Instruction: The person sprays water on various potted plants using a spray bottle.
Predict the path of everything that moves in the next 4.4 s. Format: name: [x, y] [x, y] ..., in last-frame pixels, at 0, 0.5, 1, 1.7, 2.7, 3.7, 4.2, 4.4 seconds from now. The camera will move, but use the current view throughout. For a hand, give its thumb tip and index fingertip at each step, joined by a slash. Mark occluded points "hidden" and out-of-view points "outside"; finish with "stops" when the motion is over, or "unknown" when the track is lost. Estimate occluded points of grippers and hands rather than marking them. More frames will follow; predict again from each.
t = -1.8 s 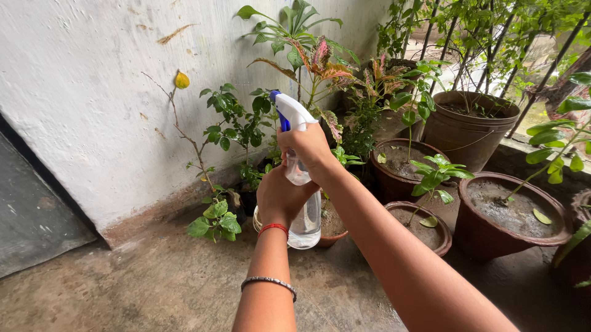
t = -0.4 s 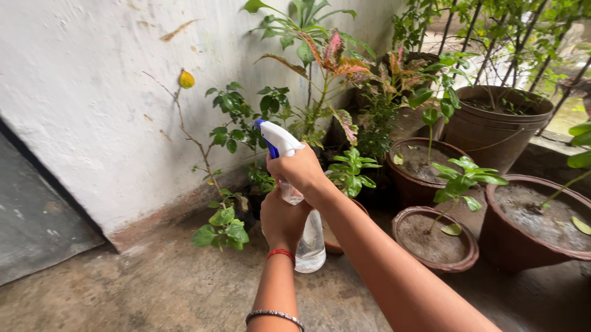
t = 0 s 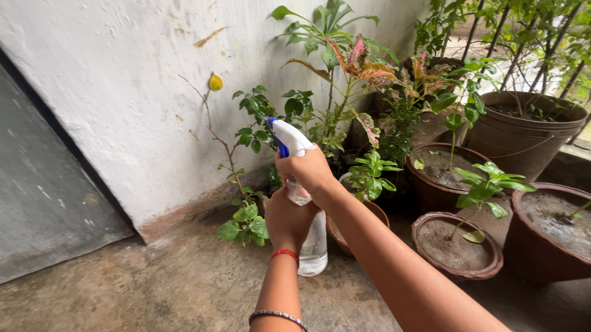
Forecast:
clear spray bottle with white and blue trigger: [300, 196] [303, 189] [335, 174] [389, 158] [457, 150] [509, 163] [478, 165] [459, 165]
left hand: [326, 197]/[311, 195] [331, 193]/[311, 186] [366, 186]/[344, 171] [409, 195]/[387, 170] [480, 195]/[457, 161] [528, 207]/[501, 168] [497, 205]/[473, 178] [484, 197]/[461, 175]
right hand: [279, 165]/[276, 162] [285, 158]/[283, 152] [321, 141]/[319, 134] [385, 124]/[380, 111] [451, 116]/[447, 102] [509, 123]/[506, 110] [476, 126]/[472, 117] [450, 125]/[449, 120]

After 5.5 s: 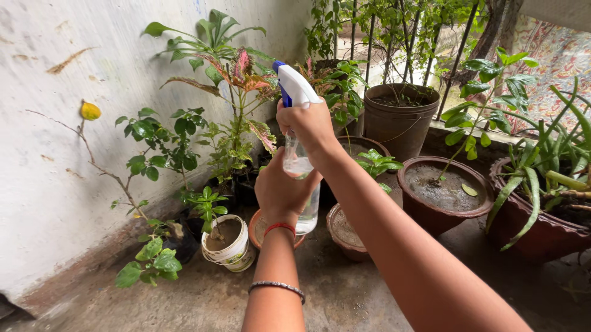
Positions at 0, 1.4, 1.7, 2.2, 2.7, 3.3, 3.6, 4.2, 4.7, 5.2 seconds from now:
clear spray bottle with white and blue trigger: [297, 150] [335, 151] [356, 144] [397, 144] [409, 149] [412, 155] [403, 159] [384, 157] [374, 155] [370, 148]
left hand: [324, 167]/[293, 153] [355, 166]/[334, 157] [376, 163]/[356, 147] [418, 163]/[393, 154] [434, 164]/[401, 150] [437, 170]/[409, 160] [430, 169]/[405, 164] [408, 166]/[377, 156] [397, 166]/[365, 149] [393, 185]/[355, 150]
right hand: [282, 119]/[280, 113] [319, 120]/[317, 113] [345, 111]/[343, 106] [388, 108]/[390, 102] [402, 114]/[400, 107] [405, 121]/[405, 119] [386, 121]/[388, 124] [362, 132]/[361, 117] [362, 131]/[359, 123] [358, 120]/[360, 116]

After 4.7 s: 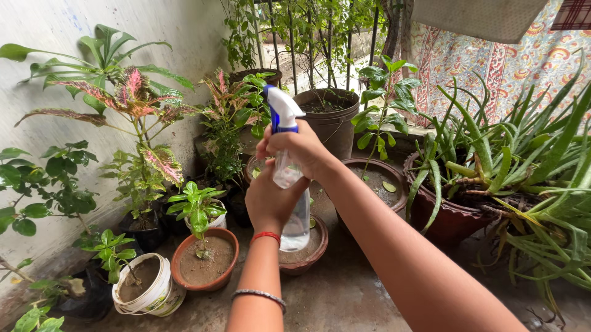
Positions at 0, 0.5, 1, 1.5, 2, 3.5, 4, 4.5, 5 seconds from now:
clear spray bottle with white and blue trigger: [288, 169] [283, 162] [275, 172] [271, 176] [272, 178] [295, 171] [319, 169] [351, 166] [387, 164]
left hand: [311, 177]/[281, 163] [307, 197]/[271, 165] [299, 199]/[280, 190] [296, 200]/[277, 188] [295, 204]/[281, 191] [319, 197]/[302, 186] [344, 194]/[325, 183] [376, 193]/[355, 176] [410, 190]/[390, 176]
right hand: [271, 146]/[268, 138] [266, 135]/[268, 130] [256, 141]/[257, 140] [250, 144]/[252, 144] [252, 148]/[253, 146] [279, 139]/[276, 132] [304, 137]/[301, 135] [336, 130]/[338, 132] [375, 130]/[377, 129]

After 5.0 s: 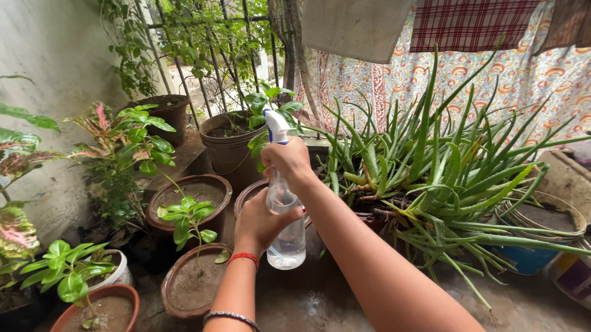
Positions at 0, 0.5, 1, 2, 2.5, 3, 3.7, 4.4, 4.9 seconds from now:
clear spray bottle with white and blue trigger: [282, 189] [298, 178] [304, 173] [315, 190] [312, 192] [312, 188] stops
left hand: [303, 213]/[287, 200] [320, 205]/[296, 193] [327, 202]/[300, 188] [334, 205]/[314, 175] [331, 203]/[317, 193] [330, 201]/[312, 181] [329, 199]/[312, 179] [330, 196]/[316, 180] [332, 195]/[317, 184]
right hand: [267, 157]/[269, 156] [282, 146]/[283, 141] [289, 146]/[288, 138] [294, 159]/[292, 154] [297, 162]/[294, 150] [287, 152]/[294, 153] [293, 154]/[294, 151] [296, 150]/[297, 150] [296, 149]/[298, 148]

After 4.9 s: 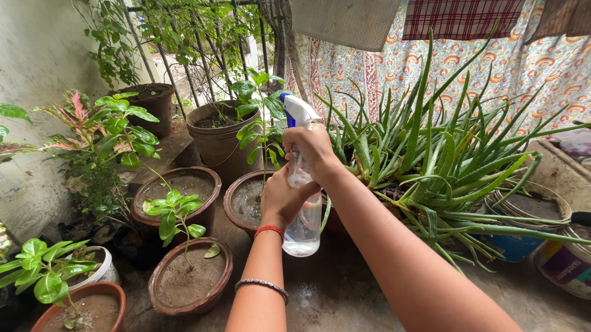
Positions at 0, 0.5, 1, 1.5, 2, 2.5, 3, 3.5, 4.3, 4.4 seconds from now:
clear spray bottle with white and blue trigger: [300, 175] [300, 175] [290, 169] [283, 164] [294, 162] [302, 156] [351, 158] [369, 177] [418, 187] [415, 187]
left hand: [322, 186]/[306, 175] [320, 185]/[307, 175] [310, 181]/[294, 170] [306, 176]/[288, 162] [317, 171]/[295, 148] [325, 161]/[309, 141] [378, 161]/[365, 144] [391, 191]/[381, 173] [441, 202]/[422, 195] [441, 199]/[425, 193]
right hand: [284, 138]/[286, 137] [284, 138]/[285, 136] [274, 130]/[278, 126] [268, 122]/[271, 122] [277, 119]/[282, 114] [283, 110]/[285, 105] [340, 112]/[340, 118] [359, 125]/[356, 122] [415, 143]/[414, 145] [412, 141]/[411, 143]

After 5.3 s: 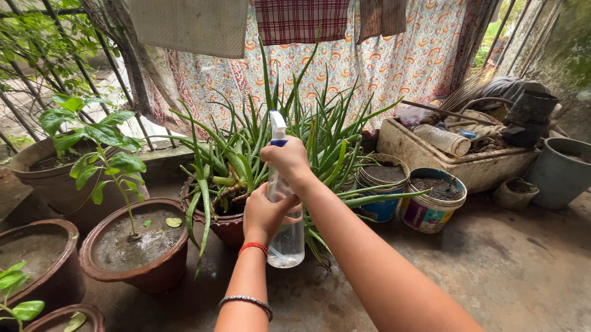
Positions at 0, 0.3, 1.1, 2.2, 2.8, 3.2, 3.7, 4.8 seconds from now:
clear spray bottle with white and blue trigger: [282, 189] [281, 192] [263, 191] [259, 197] [279, 194] [292, 186] [301, 178] [262, 191]
left hand: [302, 192]/[291, 191] [302, 199]/[287, 198] [285, 199]/[264, 195] [277, 206]/[264, 204] [297, 200]/[287, 194] [314, 207]/[300, 190] [321, 207]/[302, 184] [286, 218]/[260, 198]
right hand: [266, 154]/[269, 153] [267, 156]/[270, 158] [245, 159]/[244, 146] [239, 158]/[242, 157] [258, 152]/[261, 152] [274, 146]/[270, 139] [285, 134]/[286, 134] [240, 151]/[242, 150]

